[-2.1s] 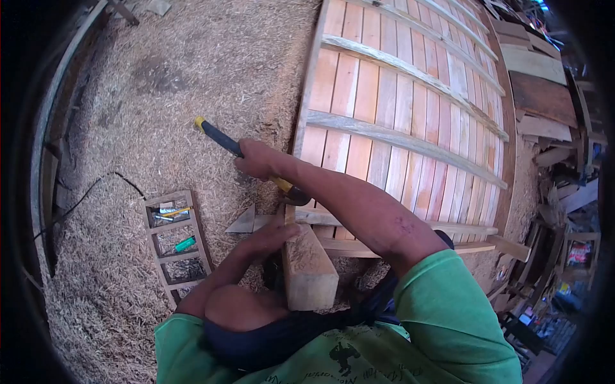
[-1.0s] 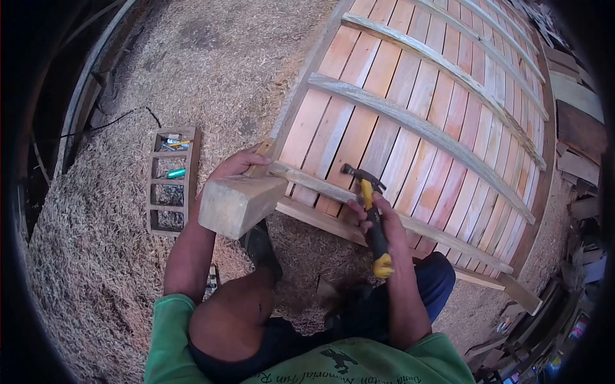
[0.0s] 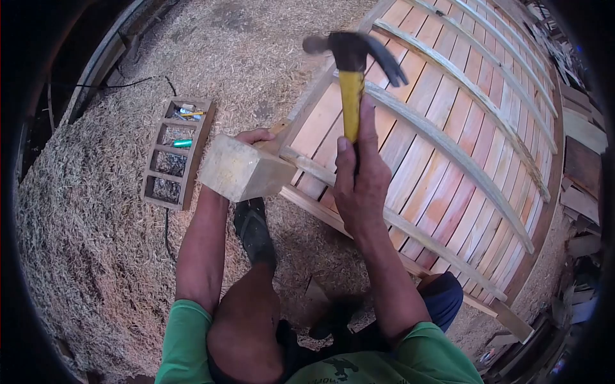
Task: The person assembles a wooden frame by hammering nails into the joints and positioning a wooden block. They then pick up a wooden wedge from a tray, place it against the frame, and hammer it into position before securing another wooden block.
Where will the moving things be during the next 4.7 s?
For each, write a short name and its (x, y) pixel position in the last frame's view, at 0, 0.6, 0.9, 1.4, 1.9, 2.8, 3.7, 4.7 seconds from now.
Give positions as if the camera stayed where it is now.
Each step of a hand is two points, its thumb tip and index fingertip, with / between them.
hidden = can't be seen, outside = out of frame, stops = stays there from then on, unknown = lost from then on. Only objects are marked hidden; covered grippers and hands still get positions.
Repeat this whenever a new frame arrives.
claw hammer with yellow and black handle: (354, 120) (313, 137) (352, 109) (307, 136) (332, 144) (364, 163) (363, 170) (313, 85)
left hand: (269, 141)/(273, 141) (266, 136)/(269, 140) (268, 142)/(272, 142) (265, 137)/(270, 138) (266, 140)/(274, 132) (168, 158)/(163, 157) (231, 115)/(232, 110) (265, 133)/(270, 132)
right hand: (341, 145)/(364, 99) (322, 161)/(317, 126) (333, 136)/(358, 92) (320, 162)/(314, 128) (333, 161)/(337, 127) (373, 181)/(366, 150) (362, 186)/(367, 156) (311, 92)/(316, 68)

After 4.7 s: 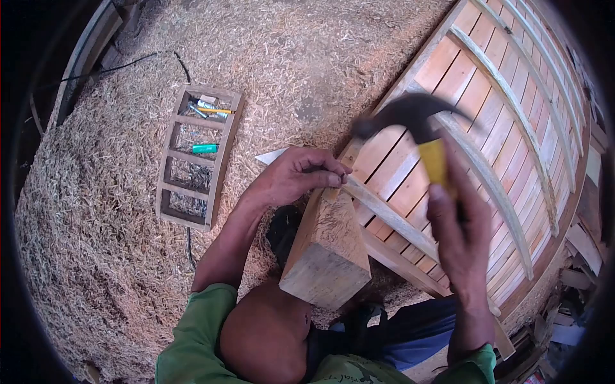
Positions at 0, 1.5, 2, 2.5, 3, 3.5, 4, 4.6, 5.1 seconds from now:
claw hammer with yellow and black handle: (437, 173) (384, 236) (383, 232) (497, 184) (543, 174) (455, 203) (370, 214) (425, 214) (500, 202)
left hand: (337, 182)/(343, 179) (323, 191)/(348, 175) (324, 190)/(347, 174) (315, 200)/(352, 177) (316, 199)/(350, 177) (316, 200)/(349, 176) (338, 125)/(353, 160) (348, 135)/(354, 168) (349, 137)/(351, 163)
right hand: (435, 187)/(441, 140) (380, 224)/(383, 206) (380, 223)/(385, 203) (491, 196)/(515, 152) (516, 179)/(534, 144) (429, 225)/(443, 190) (377, 242)/(386, 203) (423, 229)/(449, 185) (477, 218)/(504, 185)

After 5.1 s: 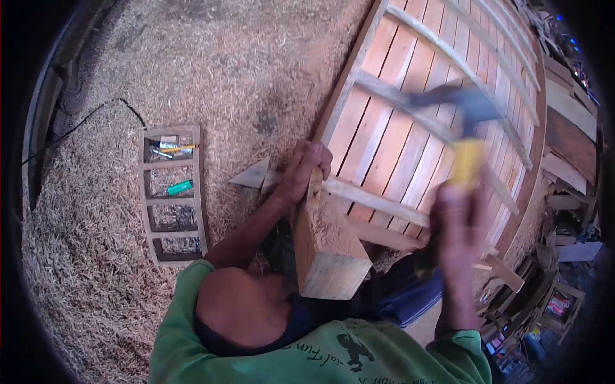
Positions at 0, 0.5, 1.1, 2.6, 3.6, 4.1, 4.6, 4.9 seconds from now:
claw hammer with yellow and black handle: (463, 173) (534, 188) (393, 204) (461, 173) (376, 200) (409, 206) (414, 207) (411, 214)
triangular wooden wedge: (253, 175) (253, 175) (253, 175) (253, 175) (253, 175) (258, 177) (266, 255) (334, 317)
left hand: (315, 145)/(322, 167) (318, 146)/(323, 170) (322, 149)/(325, 168) (321, 147)/(323, 166) (289, 133)/(321, 158) (256, 190)/(247, 171) (265, 256)/(254, 249) (334, 322)/(323, 300)
right hand: (446, 192)/(464, 156) (538, 186)/(565, 158) (385, 218)/(354, 200) (447, 176)/(463, 145) (382, 217)/(381, 176) (407, 209)/(410, 185) (399, 214)/(405, 193) (364, 300)/(341, 282)

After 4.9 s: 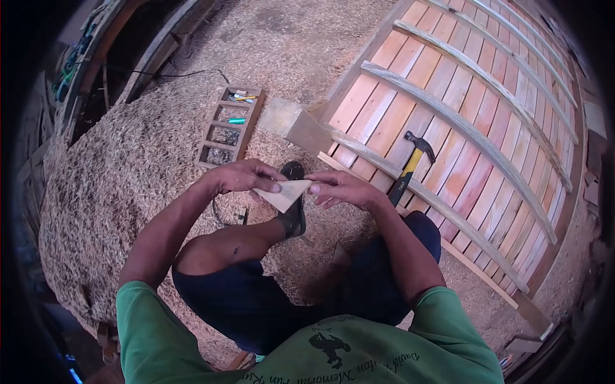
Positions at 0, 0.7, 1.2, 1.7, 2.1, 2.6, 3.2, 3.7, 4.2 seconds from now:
triangular wooden wedge: (284, 194) (339, 176) (494, 242) (513, 292) (507, 293) (509, 295) (522, 313) hidden hidden
left hand: (280, 190)/(285, 184) (317, 185)/(316, 182) (362, 209)/(363, 209) (336, 231)/(334, 234) (349, 237)/(352, 233) (348, 236)/(349, 234) (338, 230)/(339, 227) (346, 242)/(348, 238) (345, 248)/(331, 241)
right hand: (314, 186)/(308, 180) (341, 167)/(340, 151) (491, 255)/(497, 252) (510, 304)/(516, 298) (511, 303)/(518, 307) (517, 296)/(509, 297) (524, 308)/(518, 309) (525, 309)/(520, 305) (478, 259)/(489, 254)

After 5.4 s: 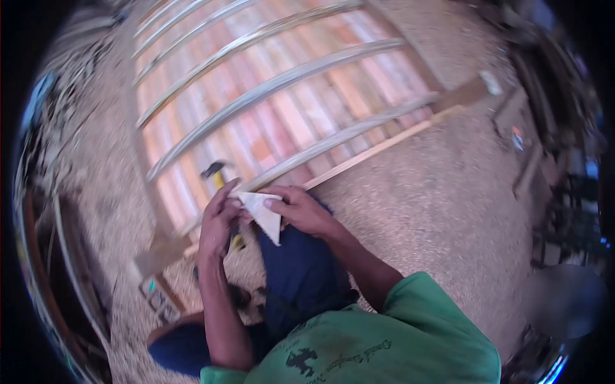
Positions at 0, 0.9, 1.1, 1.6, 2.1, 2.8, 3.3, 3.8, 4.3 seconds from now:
triangular wooden wedge: (264, 211) (367, 92) stops
triangular wooden wedge: hidden hidden hidden hidden hidden (173, 251) (159, 268) (194, 282) (185, 252)
left hand: (238, 203)/(240, 184) (227, 247)/(225, 241) (208, 254)/(204, 244) (117, 312)/(118, 304) (172, 306)/(174, 302) (172, 257)/(168, 247) (153, 272)/(158, 272) (185, 281)/(191, 273) (186, 288)/(196, 275)
right hand: (267, 203)/(258, 196) (374, 247)/(372, 254) (349, 259)/(347, 263) (272, 130)/(269, 128) (214, 227)/(217, 201) (212, 223)/(209, 206) (209, 221)/(211, 204) (200, 288)/(203, 278) (191, 255)/(183, 245)

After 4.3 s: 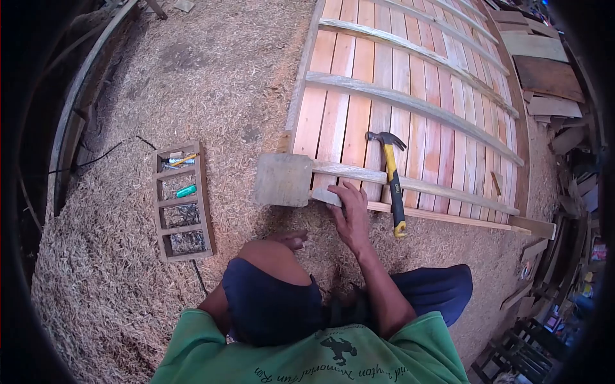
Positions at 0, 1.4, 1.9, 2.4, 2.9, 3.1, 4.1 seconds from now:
triangular wooden wedge: (327, 197) hidden hidden hidden hidden hidden (354, 208)
left hand: (301, 243)/(311, 231) (166, 235)/(166, 232) (187, 237)/(184, 238) (188, 216)/(182, 209) (181, 207)/(182, 212) (168, 206)/(170, 207) (319, 238)/(318, 231)
right hand: (331, 207)/(333, 189) (324, 203)/(324, 193) (336, 211)/(340, 199) (327, 209)/(330, 198) (324, 205)/(325, 188) (324, 206)/(322, 186) (398, 192)/(400, 181)

